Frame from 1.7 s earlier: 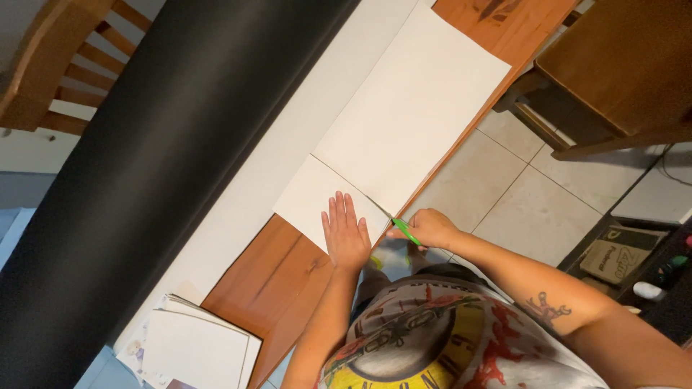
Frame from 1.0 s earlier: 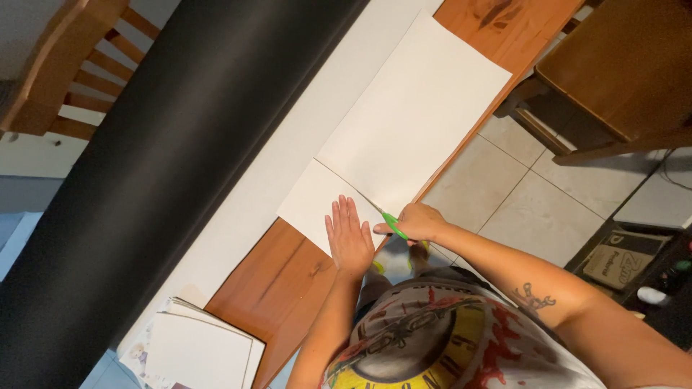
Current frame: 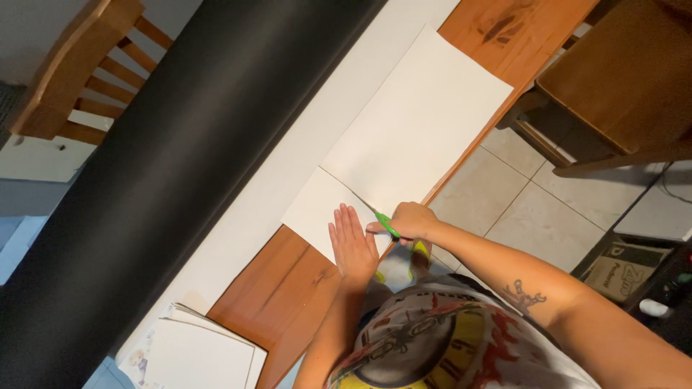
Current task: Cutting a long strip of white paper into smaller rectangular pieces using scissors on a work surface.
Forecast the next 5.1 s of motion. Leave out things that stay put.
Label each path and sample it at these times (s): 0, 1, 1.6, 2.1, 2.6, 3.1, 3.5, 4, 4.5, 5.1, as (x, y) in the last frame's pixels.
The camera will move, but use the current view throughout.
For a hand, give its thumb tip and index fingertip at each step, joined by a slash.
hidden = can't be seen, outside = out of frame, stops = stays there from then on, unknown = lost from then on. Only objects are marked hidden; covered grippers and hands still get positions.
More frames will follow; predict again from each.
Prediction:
green-handled scissors: (382, 218) (372, 212) (367, 207) (361, 203) (356, 199) (351, 197) (346, 195) (340, 191) (336, 186) (332, 170)
right hand: (386, 234)/(392, 243) (373, 225)/(383, 235) (370, 220)/(380, 229) (365, 215)/(373, 224) (363, 211)/(367, 220) (354, 208)/(362, 217) (348, 207)/(357, 217) (338, 203)/(353, 214) (329, 198)/(350, 207) (324, 182)/(345, 190)

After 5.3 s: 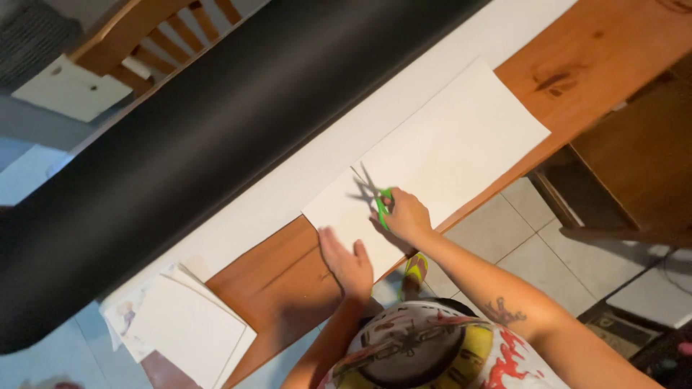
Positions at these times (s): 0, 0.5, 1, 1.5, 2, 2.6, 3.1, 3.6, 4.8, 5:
green-handled scissors: (377, 197) (382, 220) (440, 155) (449, 154) (443, 158) (433, 154) (425, 157) (418, 163) (501, 228) (488, 225)
white rectangular template sheet: (357, 219) (355, 237) (404, 184) (412, 180) (409, 183) (410, 180) (409, 178) (403, 181) (406, 174) (406, 174)
white paper rectangle: hidden hidden (261, 273) (186, 327) (182, 334) (195, 316) stops
left hand: (358, 241)/(327, 227) (322, 250)/(322, 253) (247, 293)/(230, 296) (166, 349)/(147, 346) (180, 334)/(135, 367) (357, 201)/(372, 194) (358, 205)/(372, 196) (347, 199)/(367, 199) (435, 184)/(423, 161) (435, 184)/(422, 161)
right hand: (376, 211)/(386, 207) (382, 223)/(385, 213) (434, 164)/(437, 153) (437, 164)/(444, 155) (443, 172)/(445, 156) (440, 169)/(439, 151) (435, 170)/(434, 155) (430, 173)/(430, 154) (494, 237)/(507, 255) (484, 238)/(493, 252)

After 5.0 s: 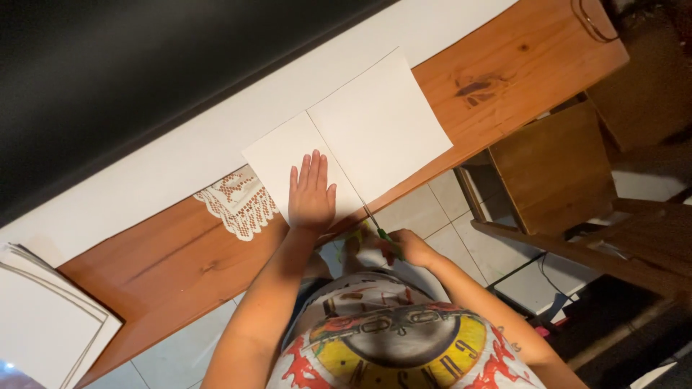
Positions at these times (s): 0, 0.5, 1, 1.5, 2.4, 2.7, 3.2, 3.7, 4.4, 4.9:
green-handled scissors: (382, 232) (376, 226) (370, 219) (363, 213) (364, 201) (361, 196) (360, 188) (356, 182) (354, 175) (347, 171)
right hand: (375, 245)/(382, 259) (381, 256)/(387, 252) (364, 236)/(377, 246) (369, 232)/(377, 236) (353, 208)/(372, 220) (349, 209)/(368, 221) (358, 205)/(365, 219) (360, 201)/(362, 212) (357, 197)/(358, 205) (350, 185)/(350, 195)

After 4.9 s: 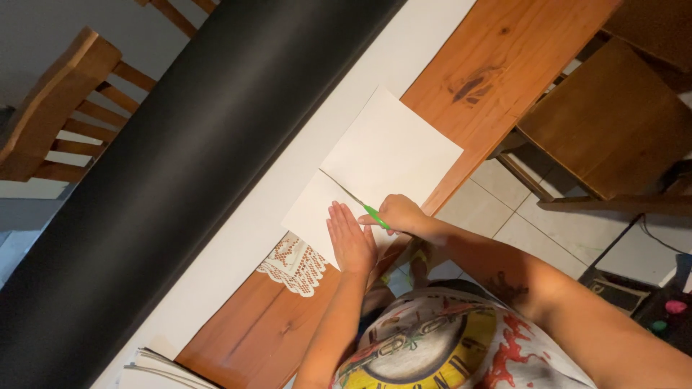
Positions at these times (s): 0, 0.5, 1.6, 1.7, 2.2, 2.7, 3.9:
green-handled scissors: (370, 211) (364, 207) (345, 195) (345, 194) (342, 191) (340, 191) (362, 183)
left hand: (368, 226)/(343, 205) (369, 225)/(343, 205) (370, 226)/(343, 206) (370, 225)/(343, 207) (370, 226)/(344, 207) (370, 224)/(344, 208) (297, 281)/(287, 279)
right hand: (377, 223)/(381, 231) (368, 217)/(375, 228) (342, 207)/(358, 216) (347, 205)/(359, 215) (340, 202)/(354, 210) (342, 203)/(352, 211) (368, 195)/(356, 187)

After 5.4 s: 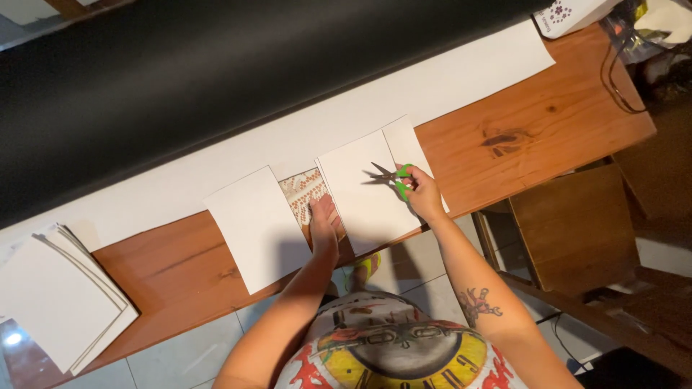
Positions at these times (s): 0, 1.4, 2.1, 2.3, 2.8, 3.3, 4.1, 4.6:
green-handled scissors: (394, 178) (388, 176) (459, 236) (457, 267) (437, 253) (433, 247) (429, 238) (429, 229)
left hand: (310, 201)/(326, 197) (306, 203)/(319, 201) (391, 213)/(385, 183) (396, 214)/(392, 185) (397, 218)/(390, 187) (397, 218)/(390, 187) (391, 215)/(389, 186) (392, 214)/(389, 186)
right hand: (395, 188)/(399, 173) (381, 189)/(386, 177) (447, 247)/(455, 252) (447, 274)/(452, 291) (424, 261)/(434, 279) (423, 259)/(437, 276) (426, 252)/(435, 263) (425, 244)/(430, 256)

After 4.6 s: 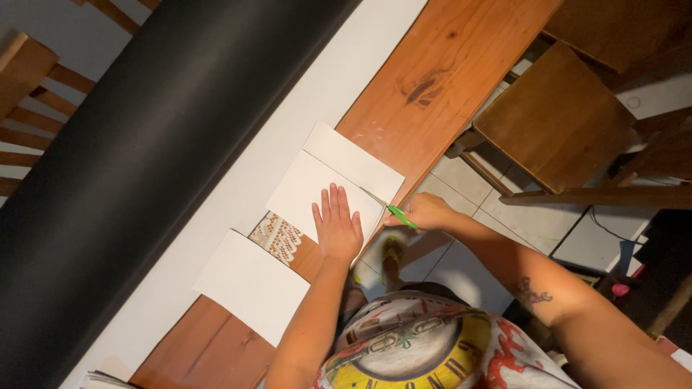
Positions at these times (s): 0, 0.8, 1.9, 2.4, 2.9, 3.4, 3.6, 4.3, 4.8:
green-handled scissors: (394, 210) (385, 205) (369, 196) (364, 191) (359, 188) (353, 184) (347, 182) (341, 178) (332, 174)
right hand: (396, 225)/(408, 232) (375, 218)/(400, 225) (371, 206)/(385, 216) (366, 203)/(377, 212) (363, 199)/(371, 209) (355, 194)/(364, 203) (347, 193)/(362, 200) (344, 189)/(353, 196) (330, 186)/(346, 196)

